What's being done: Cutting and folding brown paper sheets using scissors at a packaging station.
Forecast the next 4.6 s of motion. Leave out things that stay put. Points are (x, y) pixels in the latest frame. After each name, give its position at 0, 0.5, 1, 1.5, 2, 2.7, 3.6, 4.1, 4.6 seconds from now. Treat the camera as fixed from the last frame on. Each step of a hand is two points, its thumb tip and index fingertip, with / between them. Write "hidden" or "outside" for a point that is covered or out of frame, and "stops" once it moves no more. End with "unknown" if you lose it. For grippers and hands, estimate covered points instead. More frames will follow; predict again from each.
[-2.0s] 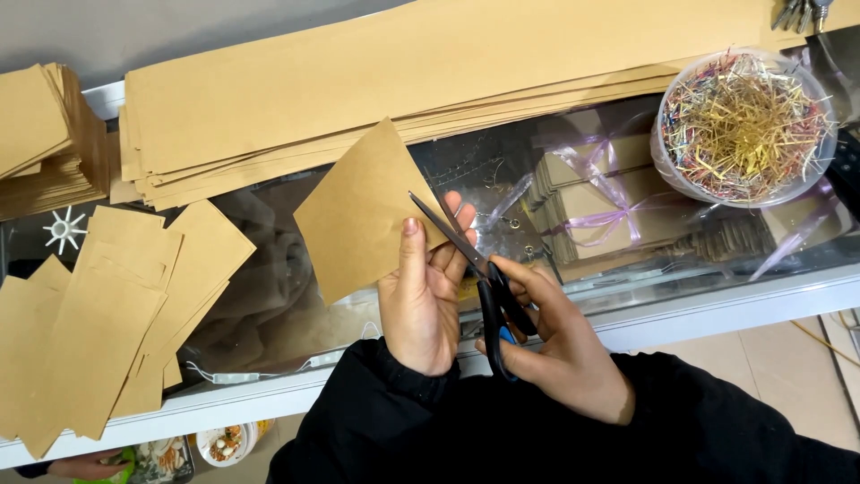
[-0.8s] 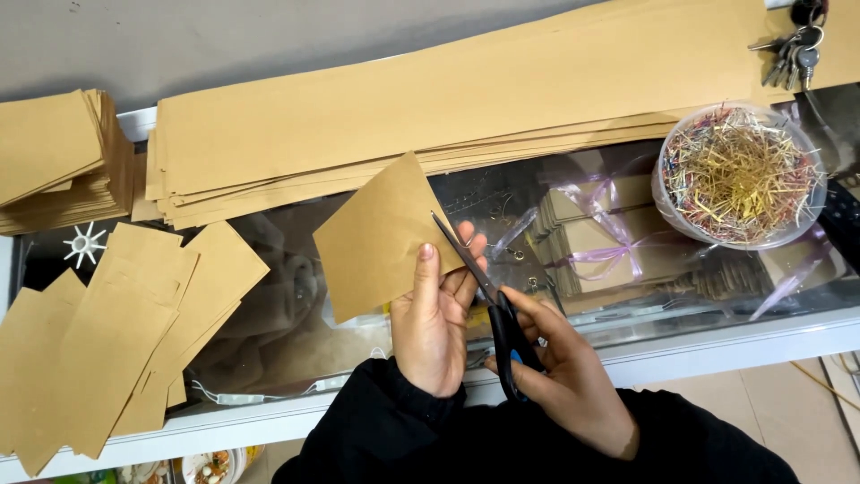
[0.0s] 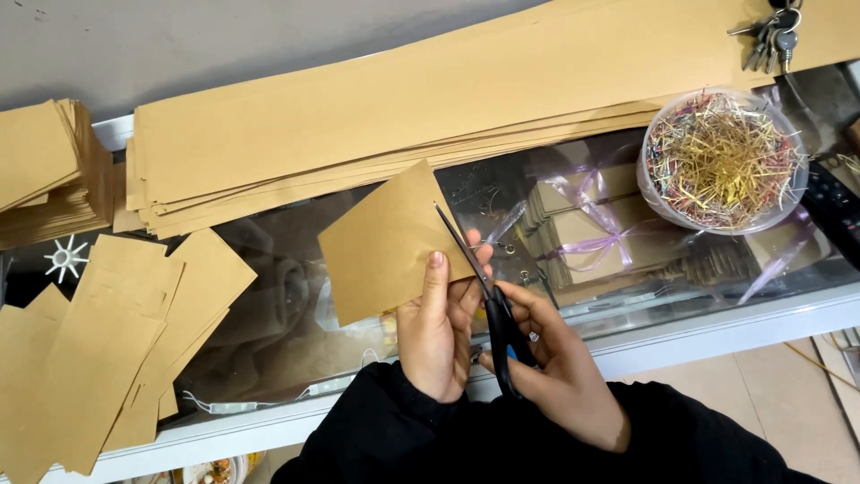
rectangular brown paper sheet: (392, 245) (393, 247) (403, 252) (399, 252) (399, 252) (443, 279) (375, 238) (363, 243) (366, 244)
black and blue scissors: (489, 292) (488, 291) (493, 292) (492, 290) (562, 261) (561, 248) (464, 307) stops
left hand: (438, 256)/(446, 229) (435, 257)/(449, 233) (445, 264)/(454, 238) (444, 265)/(456, 241) (463, 285)/(461, 265) (511, 355)/(510, 315) (386, 252)/(414, 236) (395, 257)/(420, 240) (396, 257)/(419, 236)
right hand: (485, 360)/(494, 284) (484, 360)/(493, 286) (487, 360)/(496, 286) (490, 355)/(499, 284) (534, 328)/(529, 268) (514, 296)/(536, 246) (468, 382)/(468, 290) stops

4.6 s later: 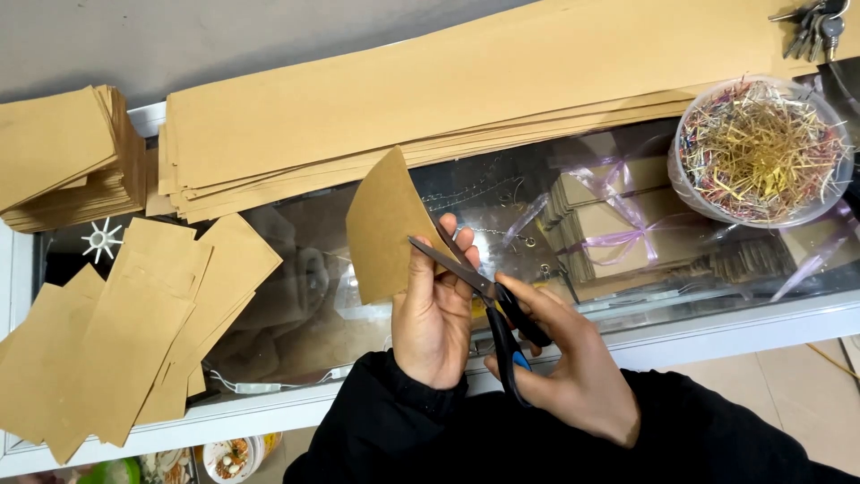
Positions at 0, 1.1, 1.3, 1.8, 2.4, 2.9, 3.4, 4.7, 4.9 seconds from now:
rectangular brown paper sheet: (390, 229) (374, 232) (370, 232) (379, 233) (381, 234) (390, 238) (406, 238) (416, 242) (413, 242)
black and blue scissors: (486, 289) (487, 292) (487, 292) (491, 287) (490, 287) (494, 285) (496, 282) stops
left hand: (420, 242)/(442, 223) (413, 243)/(431, 221) (413, 244)/(432, 223) (427, 248)/(447, 224) (423, 246)/(444, 224) (432, 248)/(452, 229) (447, 251)/(463, 229) (456, 256)/(486, 235) (456, 256)/(488, 238)
right hand: (487, 363)/(492, 275) (487, 362)/(493, 283) (487, 361)/(493, 282) (488, 360)/(495, 275) (486, 357)/(493, 277) (489, 352)/(492, 277) (494, 355)/(500, 275) (496, 346)/(505, 274) (496, 345)/(506, 273)

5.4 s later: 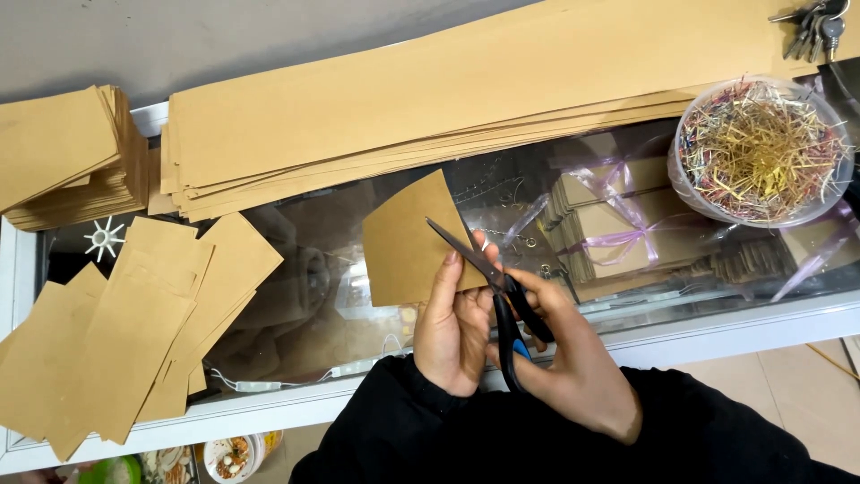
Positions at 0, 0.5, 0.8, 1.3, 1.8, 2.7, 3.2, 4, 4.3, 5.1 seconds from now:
rectangular brown paper sheet: (417, 242) (410, 245) (411, 246) (420, 249) (420, 253) (417, 252) (417, 253) (235, 256) (158, 312) (160, 306)
black and blue scissors: (497, 281) (496, 280) (497, 282) (502, 278) (502, 275) (502, 277) (502, 278) (653, 212) (674, 184) (663, 183)
left hand: (456, 254)/(480, 234) (457, 256)/(484, 235) (455, 254)/(480, 237) (465, 258)/(499, 246) (466, 258)/(497, 243) (464, 258)/(494, 249) (464, 257)/(498, 249) (259, 268)/(244, 251) (225, 264)/(226, 259) (320, 303)/(302, 274)
right hand: (491, 353)/(502, 273) (495, 350)/(504, 275) (497, 347)/(501, 277) (507, 345)/(507, 273) (513, 343)/(507, 269) (501, 340)/(505, 272) (499, 338)/(506, 273) (635, 265)/(675, 209) (645, 234)/(680, 203) (630, 239)/(683, 195)

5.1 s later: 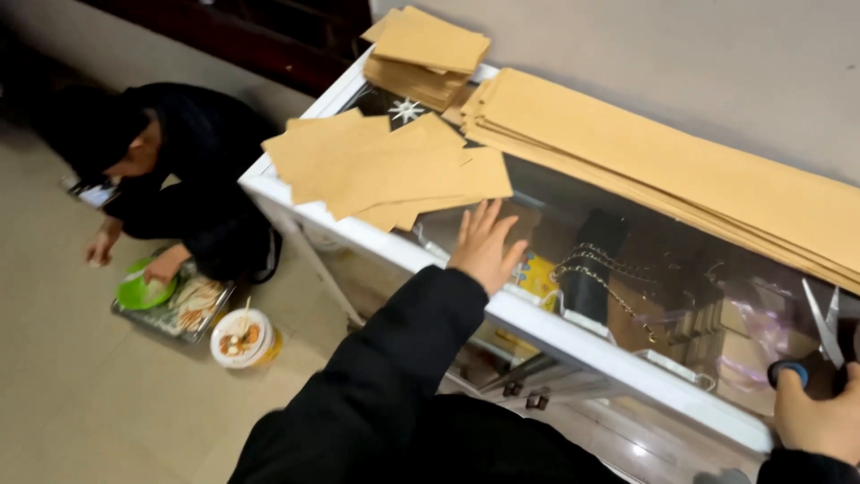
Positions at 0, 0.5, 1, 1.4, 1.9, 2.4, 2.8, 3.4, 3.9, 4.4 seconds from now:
black and blue scissors: (833, 352) (790, 344) (793, 341) (849, 350) (856, 358) stops
right hand: (786, 371)/(854, 369) (782, 364)/(785, 388) (792, 357)/(796, 354) (797, 349)/(829, 350) (752, 349)/(785, 346) (687, 317)/(744, 301) (692, 307)/(727, 293) (692, 309)/(720, 285) (693, 304)/(711, 299) (699, 299)/(705, 302)

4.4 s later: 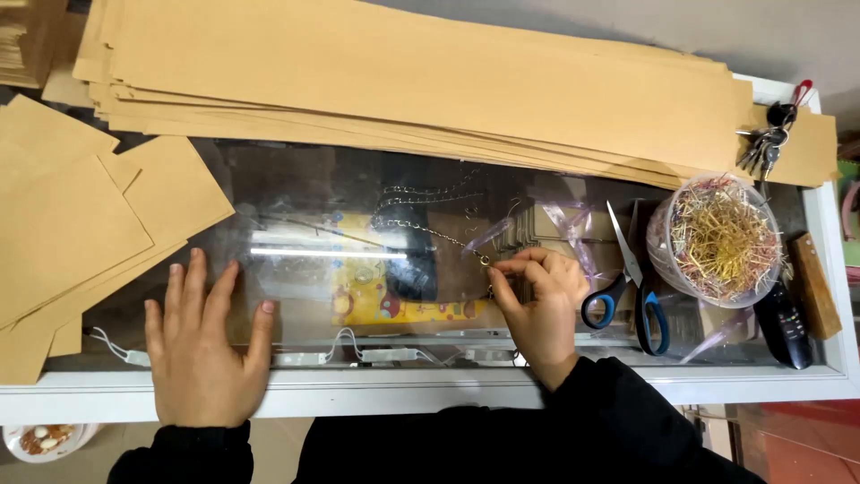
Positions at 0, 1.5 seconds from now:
right hand: (490, 271)/(497, 272) (503, 257)/(525, 220)

